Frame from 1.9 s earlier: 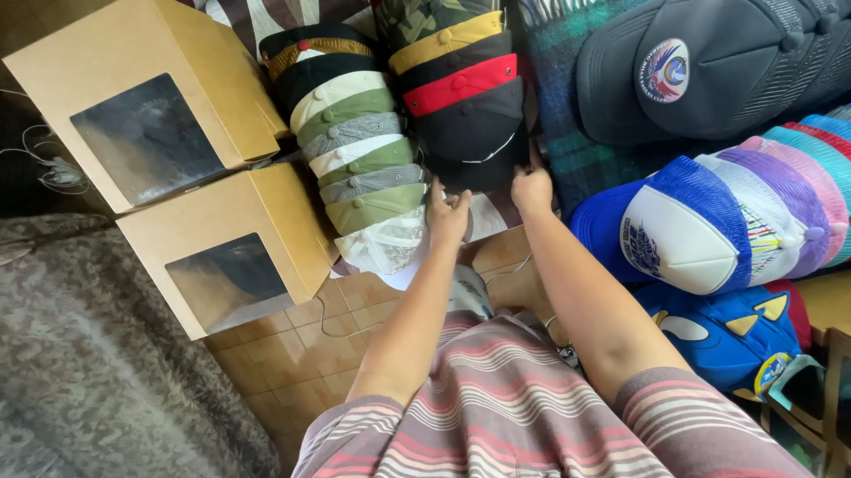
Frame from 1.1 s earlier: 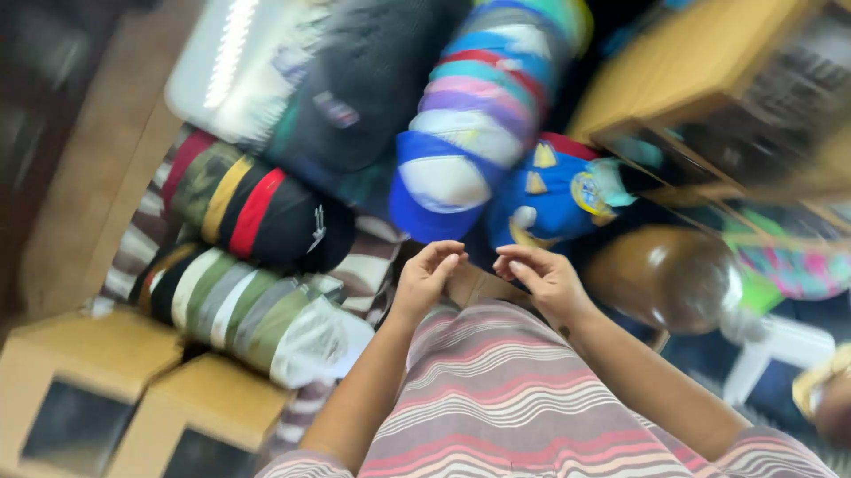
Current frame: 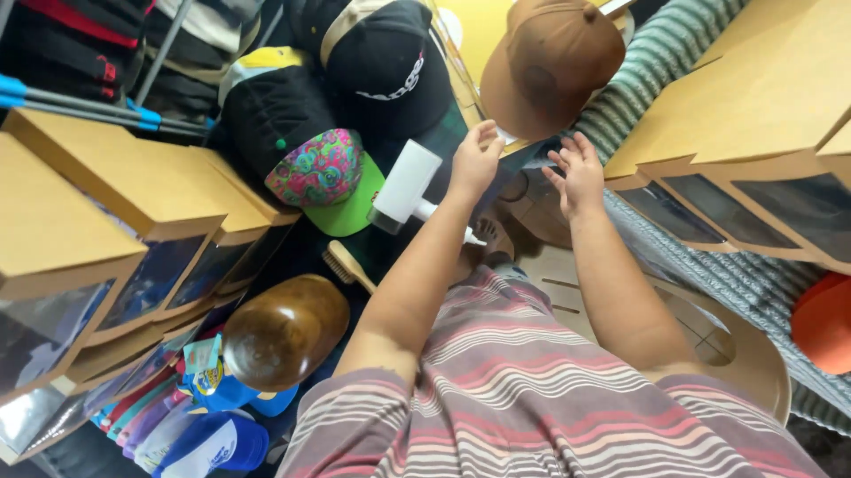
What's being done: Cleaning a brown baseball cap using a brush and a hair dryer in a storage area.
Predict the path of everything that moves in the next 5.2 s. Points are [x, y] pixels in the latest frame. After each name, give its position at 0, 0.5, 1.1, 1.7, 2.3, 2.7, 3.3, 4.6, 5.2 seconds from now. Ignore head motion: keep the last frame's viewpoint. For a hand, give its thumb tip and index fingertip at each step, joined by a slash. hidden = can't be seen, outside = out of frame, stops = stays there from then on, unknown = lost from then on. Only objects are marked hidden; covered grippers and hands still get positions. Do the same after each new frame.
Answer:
brown baseball cap: [549, 66] [566, 53] [563, 41] [554, 31] [346, 226] [252, 372] [241, 390] [279, 322] [259, 336]
left hand: [501, 139]/[493, 124] [513, 98]/[489, 84] [506, 107]/[491, 101] [505, 67]/[490, 79] [338, 208]/[338, 203] [288, 291]/[284, 282] [225, 377]/[229, 370] [343, 345]/[351, 344] [298, 360]/[298, 354]
right hand: [565, 151]/[578, 135] [563, 126]/[572, 127] [567, 111]/[564, 122] [542, 132]/[537, 132] [390, 232]/[378, 227] [321, 332]/[306, 305] [317, 281]/[316, 282] [257, 253]/[260, 243] [287, 242]/[286, 235]

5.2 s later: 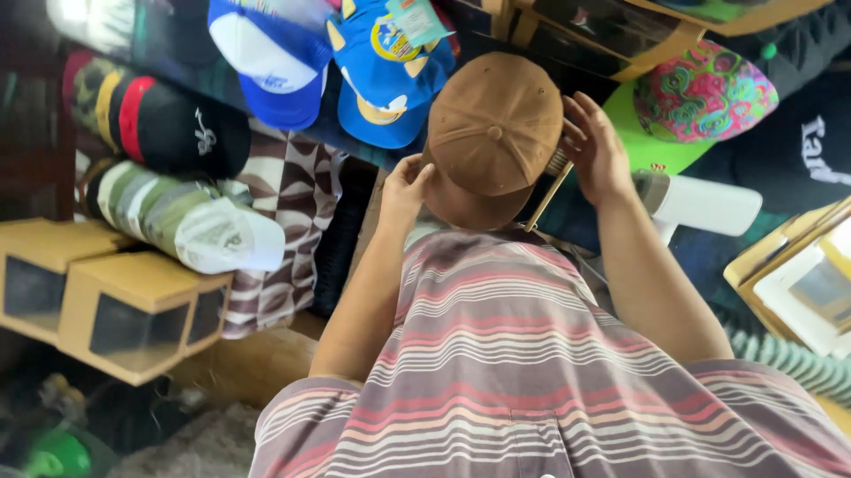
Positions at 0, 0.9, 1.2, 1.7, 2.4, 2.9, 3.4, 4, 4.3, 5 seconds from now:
wooden brush: [553, 183] [553, 183] [553, 183] [553, 183] [553, 183] [579, 172] [585, 185] [565, 204] [524, 239] [568, 209]
left hand: [431, 166]/[428, 158] [478, 104]/[489, 75] [472, 79]/[483, 51] [468, 51]/[497, 59] [429, 154]/[436, 164] [428, 195]/[428, 190] [443, 190]/[437, 184] [444, 171]/[438, 164] [445, 198]/[442, 190] [437, 205]/[444, 196]
right hand: [597, 113]/[577, 94] [505, 114]/[527, 80] [517, 111]/[547, 85] [555, 103]/[540, 83] [528, 192]/[520, 190] [560, 194]/[576, 197] [568, 220]/[595, 201] [544, 238]/[570, 219] [501, 268]/[526, 253] [546, 232]/[583, 217]

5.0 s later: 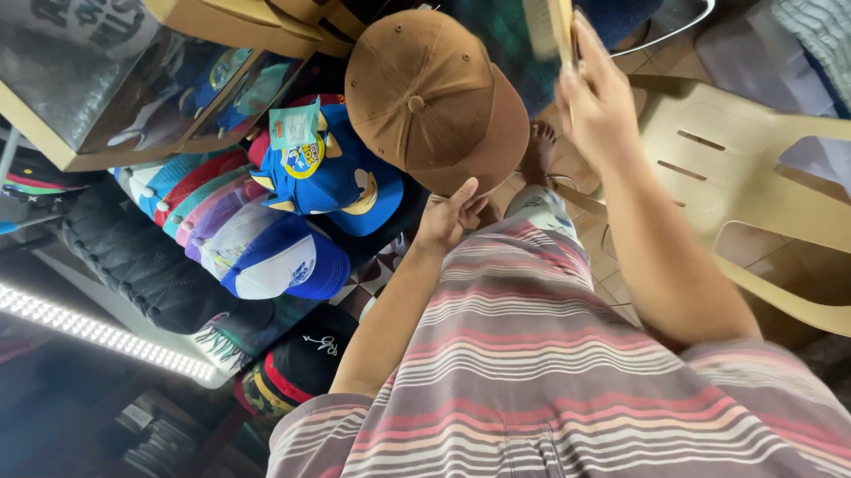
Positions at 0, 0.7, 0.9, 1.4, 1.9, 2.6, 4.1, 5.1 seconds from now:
brown baseball cap: [432, 104] [433, 103] [434, 104] [433, 107] [425, 103] [419, 106] [420, 126] [400, 139]
wooden brush: [553, 32] outside [495, 15] outside outside outside hidden [347, 204]
left hand: [475, 182]/[471, 170] [476, 184]/[471, 180] [479, 182]/[469, 179] [481, 178]/[470, 173] [463, 170]/[453, 167] [440, 168]/[440, 153] [449, 184]/[447, 163] [396, 188]/[368, 190]
right hand: [567, 73]/[576, 16] [525, 56]/outside [525, 67]/[514, 25] [515, 35]/[487, 12] [535, 12]/outside outside [343, 158]/[355, 140] [420, 139]/[412, 144]

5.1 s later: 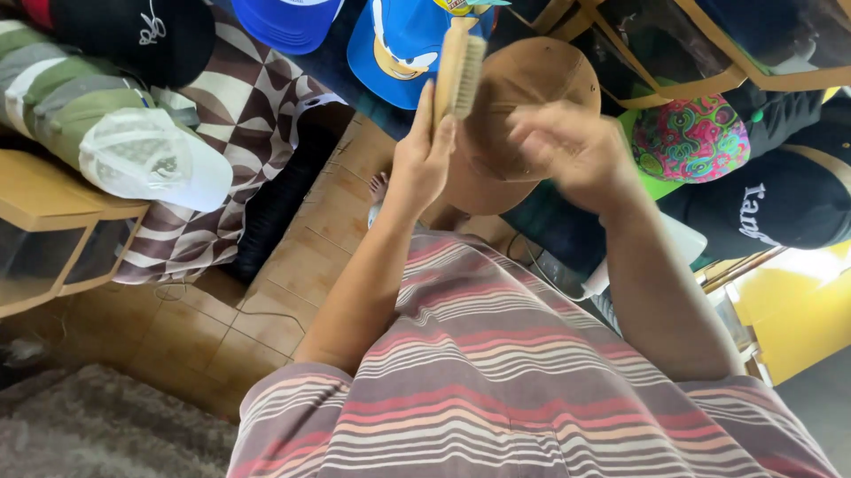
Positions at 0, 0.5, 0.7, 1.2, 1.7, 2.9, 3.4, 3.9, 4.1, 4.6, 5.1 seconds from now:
brown baseball cap: [521, 122] [507, 123] [505, 122] [512, 116] [530, 124] [526, 148] [508, 122] [515, 118] [507, 122] [501, 129] [501, 129]
wooden brush: [456, 77] [476, 74] [442, 69] [499, 132] [510, 98] [626, 71] [579, 42] [519, 6] outside outside outside
left hand: [448, 118]/[426, 83] [458, 114]/[456, 70] [430, 114]/[427, 71] [475, 167]/[484, 135] [455, 130]/[489, 108] [586, 74]/[595, 84] unknown
right hand: [526, 142]/[515, 133] [544, 76]/[546, 37] [548, 77]/[550, 38] [575, 64]/[568, 42] [595, 125]/[596, 93] [584, 145]/[585, 117] [566, 137]/[580, 114] [577, 138]/[586, 109] [574, 139]/[606, 112] [551, 26]/outside [564, 7]/outside

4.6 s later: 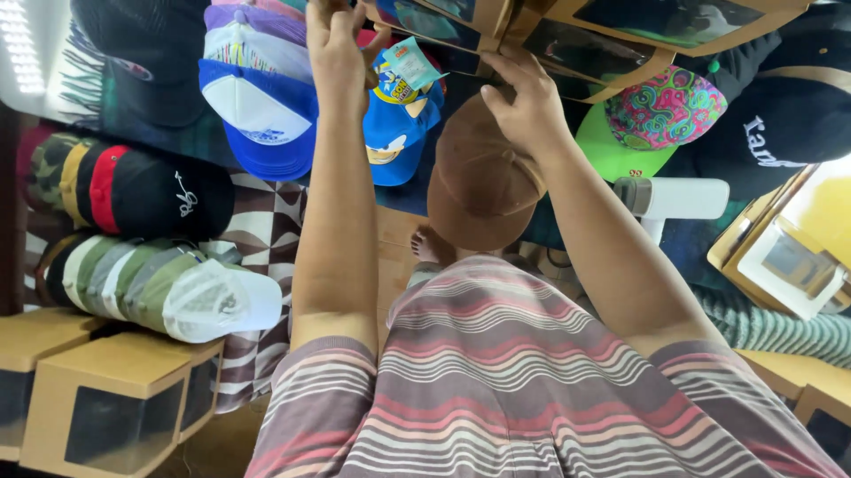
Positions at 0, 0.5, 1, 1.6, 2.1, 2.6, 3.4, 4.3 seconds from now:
brown baseball cap: [487, 173] [487, 173] [497, 165] [488, 158] [491, 161] [494, 176] [499, 168] [501, 162]
wooden brush: [372, 40] [375, 46] [513, 129] [449, 94] [475, 72] [536, 103] hidden [485, 122]
left hand: [345, 14]/outside [363, 13]/outside [475, 164]/[472, 126] [443, 89]/[437, 87] [478, 76]/[488, 68] [491, 127]/[506, 109] [506, 112]/[528, 90] [465, 166]/[467, 127]
right hand: [488, 85]/[486, 50] [493, 65]/[505, 30] [553, 109]/[546, 93] [549, 152]/[541, 117] [549, 153]/[538, 115] [544, 154]/[537, 118] [539, 150]/[544, 116] [546, 150]/[543, 116]

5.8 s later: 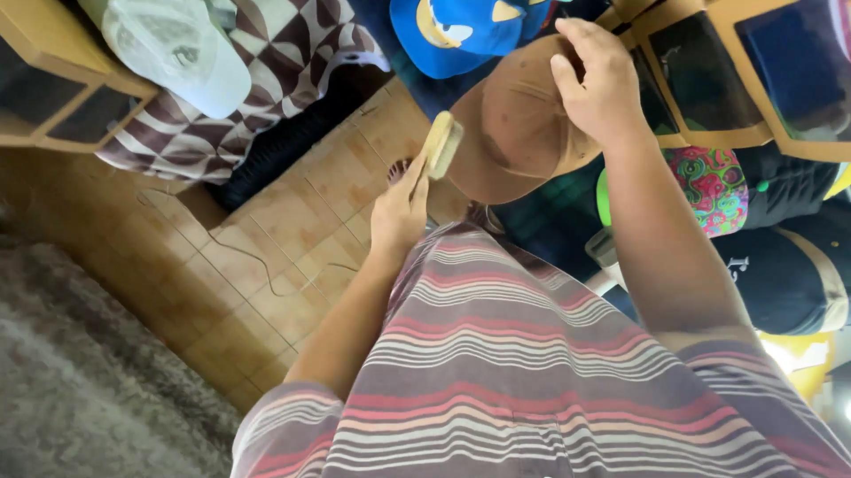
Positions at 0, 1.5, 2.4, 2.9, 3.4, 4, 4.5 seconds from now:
brown baseball cap: [525, 119] [512, 124] [514, 136] [519, 127] [515, 123] [516, 119] [509, 122]
wooden brush: [437, 149] [472, 214] [374, 155] [352, 136] [404, 147] [480, 92] [419, 105]
left hand: [425, 184]/[427, 155] [448, 250]/[459, 221] [366, 188]/[369, 168] [360, 176]/[353, 154] [403, 190]/[393, 163] [453, 135]/[453, 104] [414, 130]/[413, 107]
right hand: [563, 57]/[561, 21] [562, 55]/[564, 41] [568, 61]/[584, 89] [560, 46]/[581, 86] [560, 57]/[564, 41] [555, 62]/[553, 29] [557, 63]/[554, 31]

